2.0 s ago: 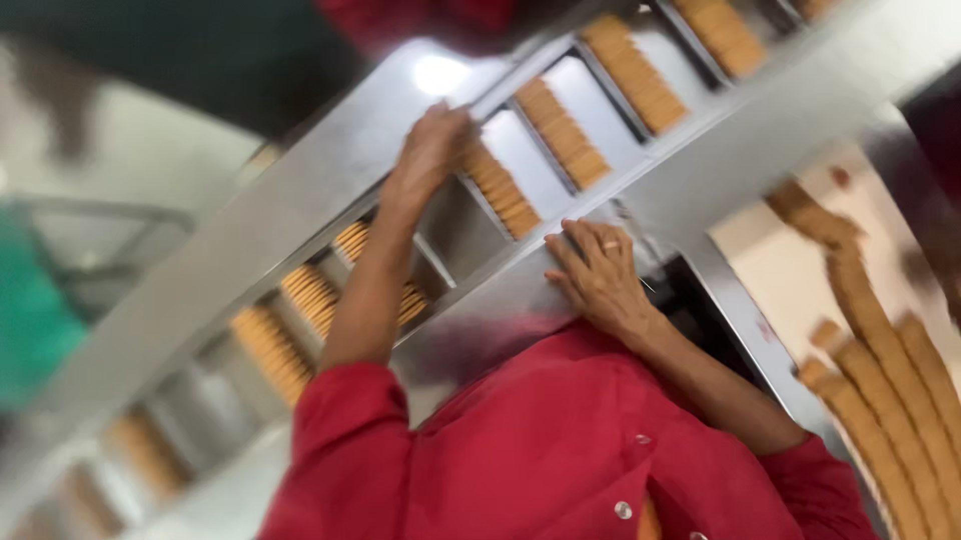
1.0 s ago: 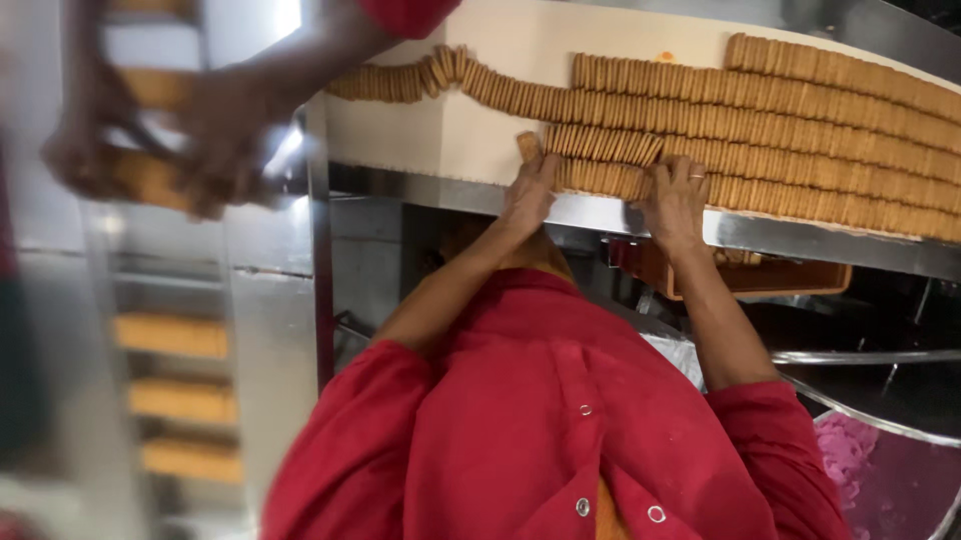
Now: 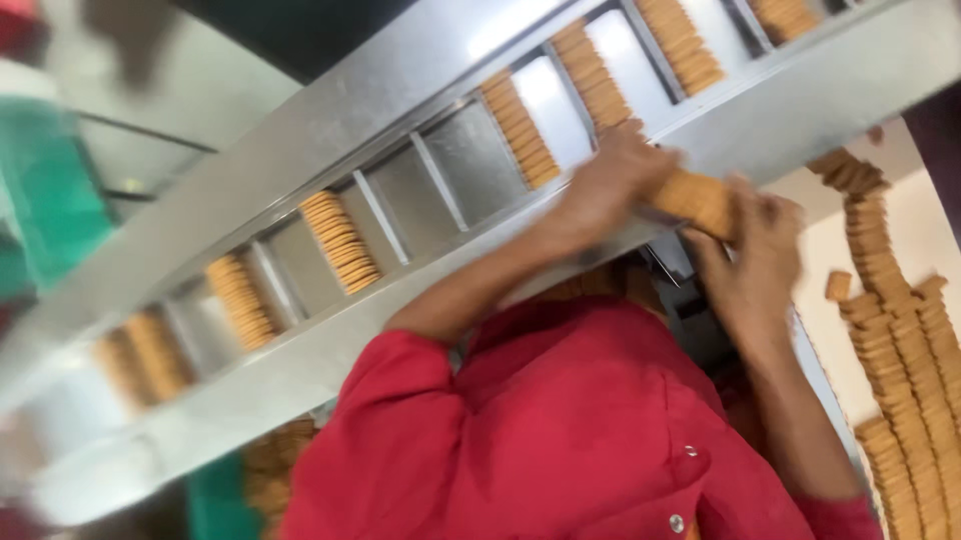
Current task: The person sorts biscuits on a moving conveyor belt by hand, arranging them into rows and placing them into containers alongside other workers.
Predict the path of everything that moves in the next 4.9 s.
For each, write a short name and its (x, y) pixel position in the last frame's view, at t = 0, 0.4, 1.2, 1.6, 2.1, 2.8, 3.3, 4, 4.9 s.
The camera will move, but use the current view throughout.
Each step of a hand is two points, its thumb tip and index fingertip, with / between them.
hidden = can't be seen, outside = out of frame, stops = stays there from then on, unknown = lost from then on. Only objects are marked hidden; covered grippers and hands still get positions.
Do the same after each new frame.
stack of biscuits: (694, 199) (531, 155) hidden hidden hidden hidden hidden hidden hidden
stack of biscuits: hidden hidden (797, 299) (777, 298) (783, 312) (504, 195) (496, 156) hidden hidden
stack of biscuits: hidden hidden hidden hidden hidden hidden (823, 393) (804, 383) (483, 173)
left hand: (657, 186)/(680, 156) (522, 122)/(534, 105) (720, 271)/(757, 247) (728, 278)/(768, 251) (743, 286)/(769, 275) (501, 163)/(506, 153) (709, 365)/(743, 353) (754, 342)/(803, 340) (486, 132)/(487, 105)
right hand: (690, 238)/(736, 184) (554, 230)/(563, 183) (795, 343)/(844, 334) (786, 337)/(821, 319) (772, 336)/(818, 321) (505, 253)/(523, 207) (770, 406)/(820, 398) (794, 419)/(837, 398) (504, 238)/(517, 200)

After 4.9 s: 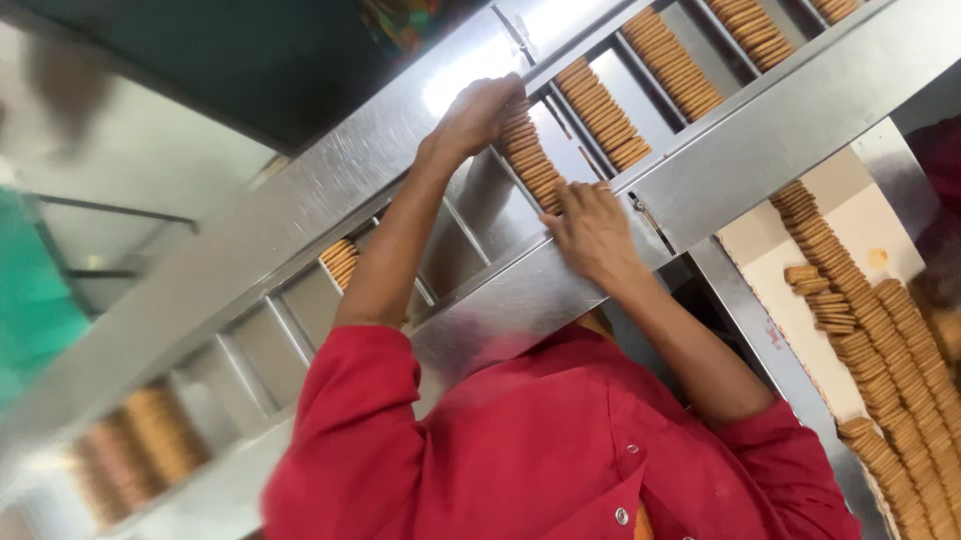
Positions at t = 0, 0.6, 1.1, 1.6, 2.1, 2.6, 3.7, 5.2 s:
stack of biscuits: (529, 154) (636, 112) (636, 112) hidden hidden hidden hidden hidden
stack of biscuits: hidden (832, 330) (791, 311) (770, 316) (642, 223) (573, 151) hidden hidden
stack of biscuits: hidden (837, 442) (837, 442) (837, 442) (837, 442) (837, 442) (780, 395) (636, 97)
left hand: (521, 120)/(521, 95) (662, 186)/(667, 182) (728, 287)/(754, 263) (739, 290)/(758, 279) (607, 204)/(637, 160) (537, 98)/(539, 96) (755, 378)/(800, 363) outside
right hand: (547, 219)/(558, 181) (785, 374)/(815, 361) (802, 352)/(843, 344) (764, 336)/(808, 314) (646, 260)/(680, 213) (629, 305)/(642, 272) (814, 449)/(856, 433) (632, 346)/(646, 321)

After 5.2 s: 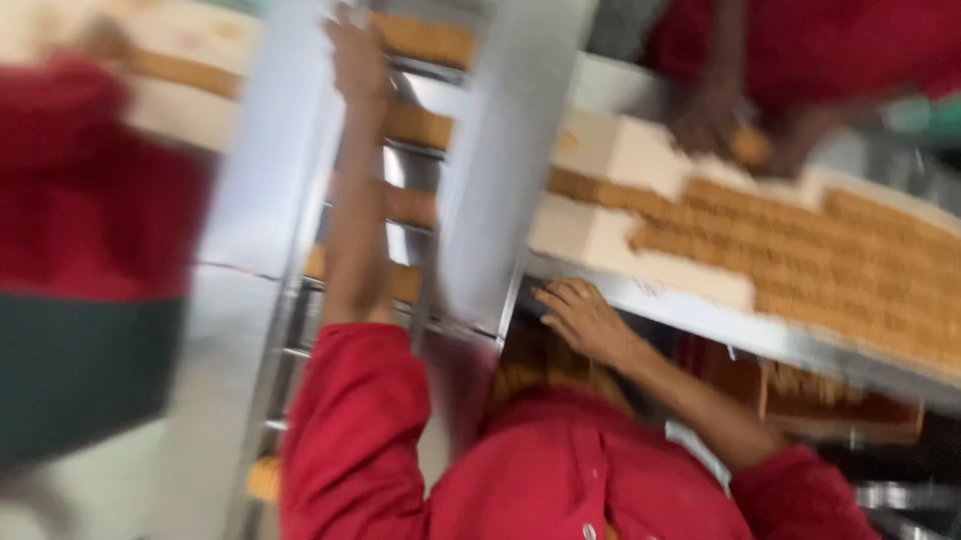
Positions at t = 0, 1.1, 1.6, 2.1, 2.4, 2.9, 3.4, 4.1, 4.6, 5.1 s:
stack of biscuits: (676, 243) (666, 245) (479, 323) (385, 308) (328, 290) (328, 290) hidden hidden hidden hidden
stack of biscuits: hidden hidden hidden (743, 329) (743, 329) (727, 307) (710, 317) (358, 307) (368, 233) (368, 233)
stack of biscuits: hidden hidden hidden hidden hidden hidden hidden (688, 321) (688, 321) (659, 287)
left hand: (369, 55)/(365, 34) (634, 245)/(648, 220) (439, 345)/(440, 318) (308, 318)/(312, 312) (436, 311)/(439, 292) (667, 328)/(677, 290) (676, 309)/(691, 286) (336, 285)/(326, 251) (458, 265)/(458, 242) (599, 295)/(601, 261)
right hand: (557, 309)/(551, 283) (679, 265)/(685, 231) (500, 357)/(486, 310) (456, 392)/(438, 367) (636, 355)/(633, 336) (752, 338)/(768, 300) (722, 334)/(734, 303) (399, 323)/(378, 286) (584, 351)/(579, 333) (684, 307)/(704, 274)

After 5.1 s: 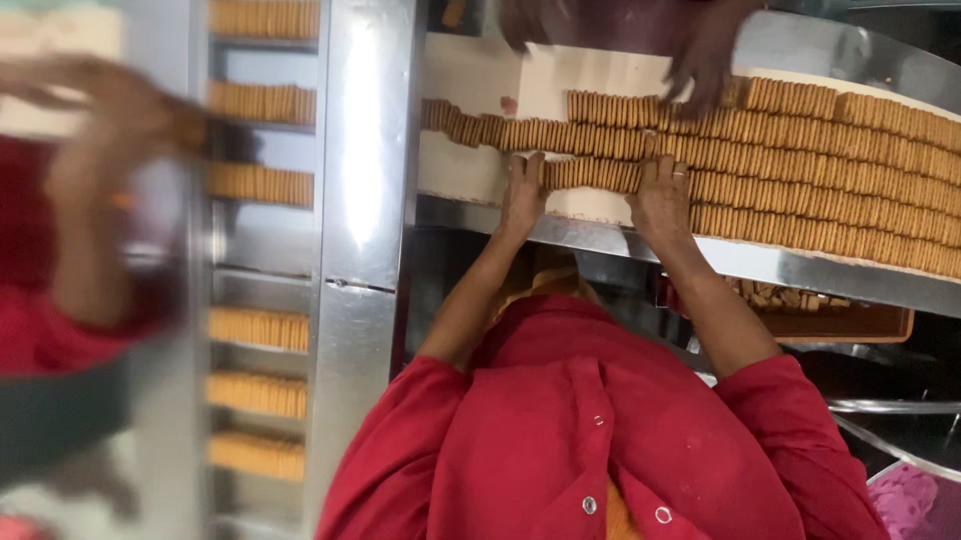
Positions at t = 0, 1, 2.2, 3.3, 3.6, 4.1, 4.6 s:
stack of biscuits: (590, 174) (378, 285) (254, 274) hidden hidden hidden hidden
stack of biscuits: hidden (662, 265) (662, 265) (429, 339) (209, 424) (263, 365) (263, 365)
stack of biscuits: hidden hidden hidden hidden hidden (600, 287) (599, 242)
left hand: (543, 195)/(541, 158) (365, 287)/(357, 258) (597, 285)/(605, 253) (410, 332)/(415, 302) (222, 397)/(200, 367) (256, 327)/(249, 312) (552, 256)/(535, 222)
right hand: (625, 200)/(644, 162) (412, 300)/(388, 250) (687, 273)/(721, 231) (466, 340)/(452, 299) (298, 416)/(267, 380) (462, 379)/(444, 366) (635, 269)/(656, 226)

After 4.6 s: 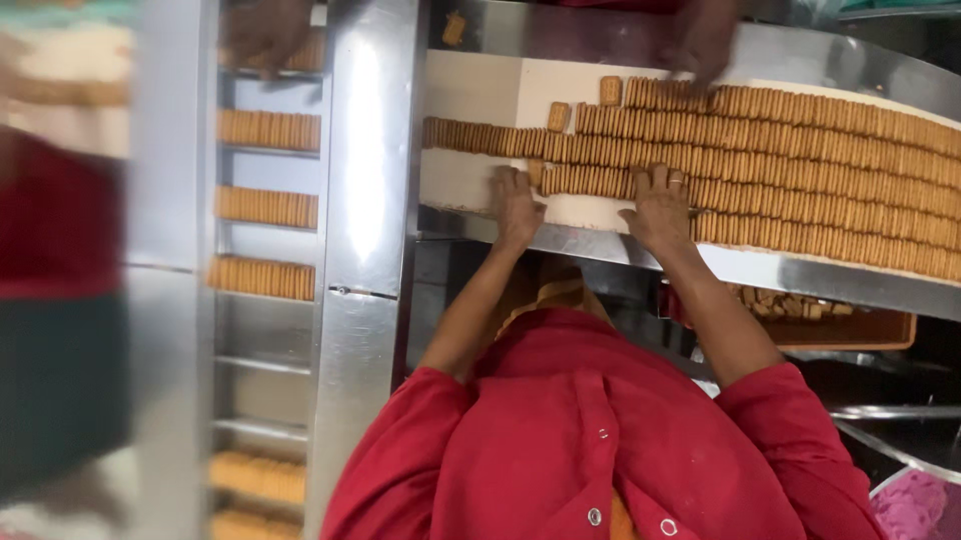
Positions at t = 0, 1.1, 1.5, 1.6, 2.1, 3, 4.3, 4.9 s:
stack of biscuits: (586, 180) (256, 231) (296, 181) (280, 169) (244, 167) hidden hidden hidden
stack of biscuits: hidden hidden (580, 287) (580, 287) (624, 262) (626, 266) (241, 368) hidden
stack of biscuits: hidden hidden hidden hidden hidden hidden (574, 225) (551, 235)
left hand: (543, 209)/(526, 175) (253, 235)/(244, 190) (265, 190)/(250, 171) (264, 196)/(238, 169) (558, 303)/(565, 267) (593, 261)/(609, 240) (506, 257)/(508, 230) (523, 230)/(530, 204)
right hand: (623, 213)/(640, 168) (305, 251)/(281, 208) (356, 269)/(338, 231) (406, 296)/(393, 261) (647, 288)/(671, 248) (633, 284)/(641, 251) (587, 271)/(598, 246) (582, 280)/(596, 230)

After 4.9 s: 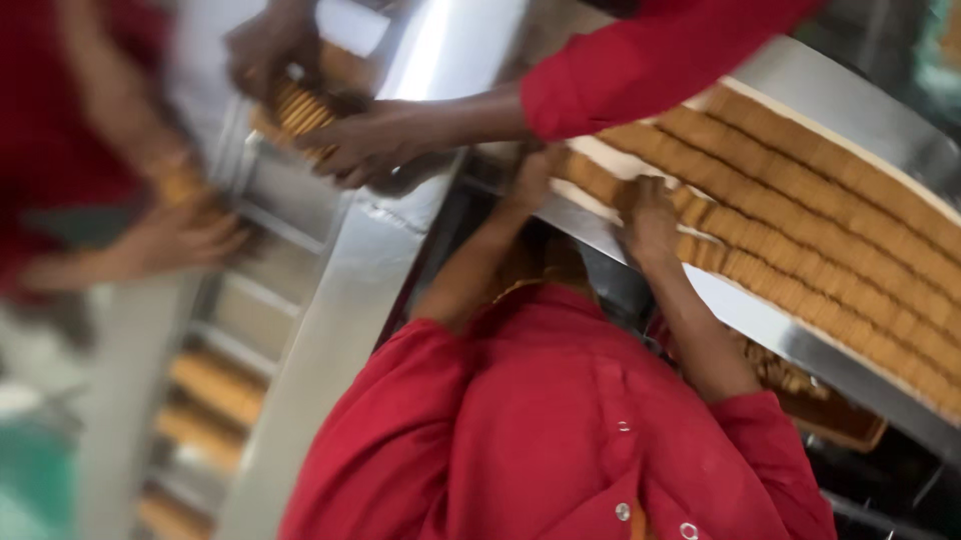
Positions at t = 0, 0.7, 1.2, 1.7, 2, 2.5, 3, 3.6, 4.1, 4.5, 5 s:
stack of biscuits: (593, 177) (461, 248) (298, 201) (287, 132) (287, 132) hidden hidden hidden hidden hidden hidden
stack of biscuits: hidden hidden hidden (658, 255) (658, 255) (664, 273) (653, 288) (260, 323) (287, 312) (246, 260) (246, 260)
left hand: (562, 169)/(578, 143) (415, 247)/(423, 213) (255, 190)/(252, 154) (239, 123)/(239, 110) (493, 212)/(504, 184) (599, 267)/(620, 238) (614, 280)/(636, 257) (240, 346)/(216, 307) (218, 303)/(211, 289) (354, 297)/(360, 285) (546, 213)/(558, 182)
right hand: (613, 227)/(642, 179) (475, 280)/(478, 226) (311, 254)/(298, 203) (516, 294)/(511, 265) (675, 290)/(724, 261) (692, 299)/(712, 272) (658, 307)/(678, 272) (292, 353)/(265, 309) (321, 394)/(292, 381) (551, 304)/(553, 285) (634, 264)/(663, 246)

